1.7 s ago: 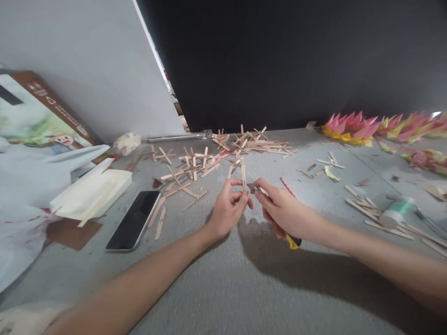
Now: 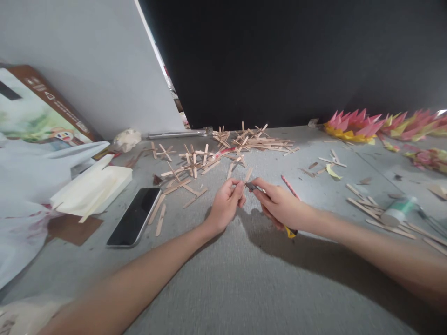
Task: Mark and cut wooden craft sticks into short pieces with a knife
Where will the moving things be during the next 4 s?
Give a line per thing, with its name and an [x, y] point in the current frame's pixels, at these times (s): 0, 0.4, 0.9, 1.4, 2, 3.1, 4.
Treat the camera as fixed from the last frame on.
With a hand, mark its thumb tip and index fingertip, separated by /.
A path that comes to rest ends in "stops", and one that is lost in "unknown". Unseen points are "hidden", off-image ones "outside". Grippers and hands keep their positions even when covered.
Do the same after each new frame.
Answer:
black and yellow utility knife: [274, 212] [271, 209] [272, 196] [269, 202] [272, 196] [263, 201] [268, 200]
wooden craft stick: [246, 181] [247, 182] [245, 181] [248, 182] [249, 184] [252, 188] [246, 180]
left hand: [244, 181]/[244, 190] [245, 182]/[244, 191] [247, 186]/[245, 186] [250, 190]/[246, 193] [252, 193]/[248, 194] [254, 199]/[250, 195] [247, 189]/[242, 192]
right hand: [255, 192]/[248, 196] [255, 194]/[248, 195] [256, 190]/[249, 178] [258, 197]/[246, 186] [255, 190]/[250, 189] [259, 198]/[256, 194] [259, 198]/[247, 181]

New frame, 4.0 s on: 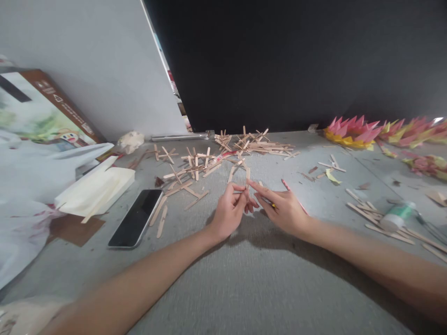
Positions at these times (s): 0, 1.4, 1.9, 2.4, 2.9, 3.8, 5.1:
black and yellow utility knife: [269, 203] [281, 215] [280, 221] [276, 226] [274, 223] [275, 224] [266, 196]
left hand: [249, 192]/[243, 195] [247, 191]/[251, 200] [248, 194]/[251, 201] [248, 194]/[249, 203] [249, 192]/[247, 206] [250, 191]/[249, 203] [250, 189]/[251, 201]
right hand: [261, 201]/[249, 184] [261, 192]/[268, 205] [260, 193]/[262, 205] [256, 195]/[259, 205] [254, 196]/[259, 205] [252, 195]/[257, 203] [264, 196]/[261, 194]

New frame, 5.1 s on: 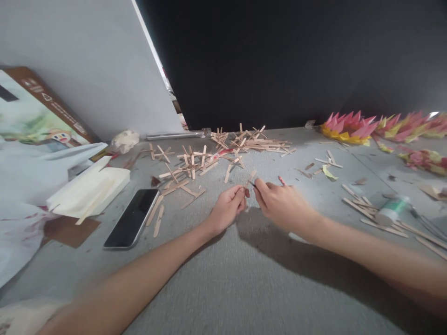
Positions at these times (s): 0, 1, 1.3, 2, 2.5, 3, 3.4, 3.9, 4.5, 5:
black and yellow utility knife: [263, 194] [270, 191] [267, 192] [264, 197] [276, 225] [276, 228] [273, 230] [273, 231] [277, 224] [272, 215]
left hand: [246, 187]/[247, 199] [247, 190]/[245, 205] [249, 193]/[249, 205] [244, 188]/[245, 199] [244, 193]/[245, 202] [246, 195]/[247, 204] [246, 197]/[245, 206] [245, 196]/[246, 205] [242, 188]/[242, 201] [247, 199]/[249, 205]
right hand: [261, 194]/[258, 192] [252, 189]/[251, 188] [253, 187]/[253, 190] [252, 190]/[251, 190] [250, 193]/[257, 205] [251, 194]/[257, 206] [248, 194]/[255, 207] [247, 192]/[250, 202] [248, 189]/[251, 200] [244, 189]/[254, 196]

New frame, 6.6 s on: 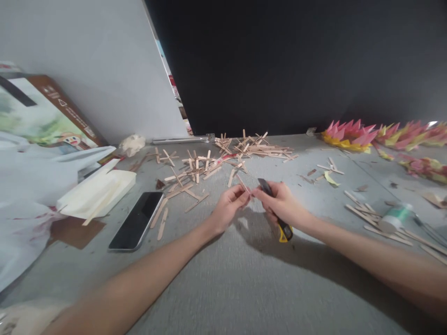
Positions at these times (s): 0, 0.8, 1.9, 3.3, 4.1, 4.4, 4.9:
black and yellow utility knife: [277, 211] [283, 208] [285, 224] [281, 222] [273, 201] [270, 207] [269, 205]
wooden craft stick: [244, 186] [250, 184] [257, 188] [250, 185] [249, 183] [246, 182] [249, 184]
left hand: [251, 192]/[250, 199] [250, 195]/[247, 209] [251, 199]/[251, 210] [248, 196]/[249, 208] [248, 193]/[247, 208] stops
right hand: [251, 191]/[259, 199] [263, 178]/[264, 188] [255, 198]/[261, 207] [257, 192]/[260, 204] [257, 193]/[250, 190] [255, 202]/[245, 198] [256, 200]/[247, 195]

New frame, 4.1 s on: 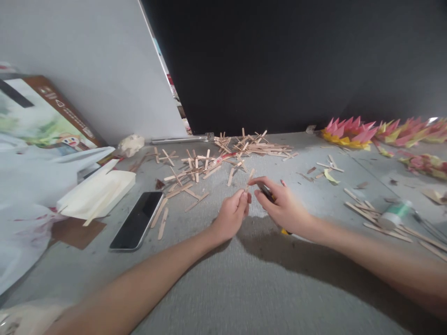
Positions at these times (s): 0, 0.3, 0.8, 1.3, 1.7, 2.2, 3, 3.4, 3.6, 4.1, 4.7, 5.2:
black and yellow utility knife: [272, 199] [269, 205] [269, 204] [271, 198] [271, 192] [269, 196] [265, 195] [270, 190] [274, 196] [270, 193] [274, 211] [275, 213]
wooden craft stick: [249, 181] [246, 181] [249, 183] [253, 186] [253, 192] [253, 194] [252, 194] [250, 192] [244, 190] [235, 186] [245, 191] [247, 193]
left hand: [247, 192]/[246, 206] [245, 191]/[245, 205] [247, 192]/[245, 207] [250, 197]/[250, 209] [251, 199]/[250, 211] [253, 200]/[250, 212] [251, 195]/[248, 207] [246, 194]/[238, 207] [239, 184]/[237, 198] [241, 185]/[244, 192] [252, 197]/[249, 182] [254, 198]/[253, 184]
right hand: [256, 192]/[249, 188] [255, 200]/[244, 197] [256, 198]/[246, 193] [256, 194]/[250, 192] [255, 192]/[254, 194] [256, 193]/[253, 193] [265, 197]/[258, 193] [256, 189]/[259, 191] [253, 191]/[264, 201] [258, 189]/[258, 187] [257, 198]/[259, 209] [260, 199]/[260, 211]

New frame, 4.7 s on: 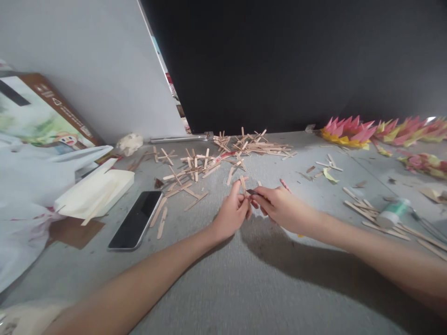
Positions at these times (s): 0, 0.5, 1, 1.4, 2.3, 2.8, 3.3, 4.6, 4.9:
black and yellow utility knife: [273, 210] [274, 212] [279, 219] [277, 221] [277, 220] [260, 205] [277, 214] [281, 220] [273, 222]
left hand: [252, 196]/[249, 181] [253, 198]/[253, 183] [252, 199]/[255, 185] [252, 199]/[255, 188] [253, 197]/[253, 190] [252, 198]/[252, 189] [254, 193]/[250, 193] stops
right hand: [257, 197]/[259, 209] [259, 198]/[260, 210] [263, 203]/[261, 213] [260, 204]/[259, 214] [259, 203]/[257, 212] [264, 211]/[257, 210] [266, 202]/[260, 206] [258, 197]/[261, 208] [254, 199]/[256, 208]

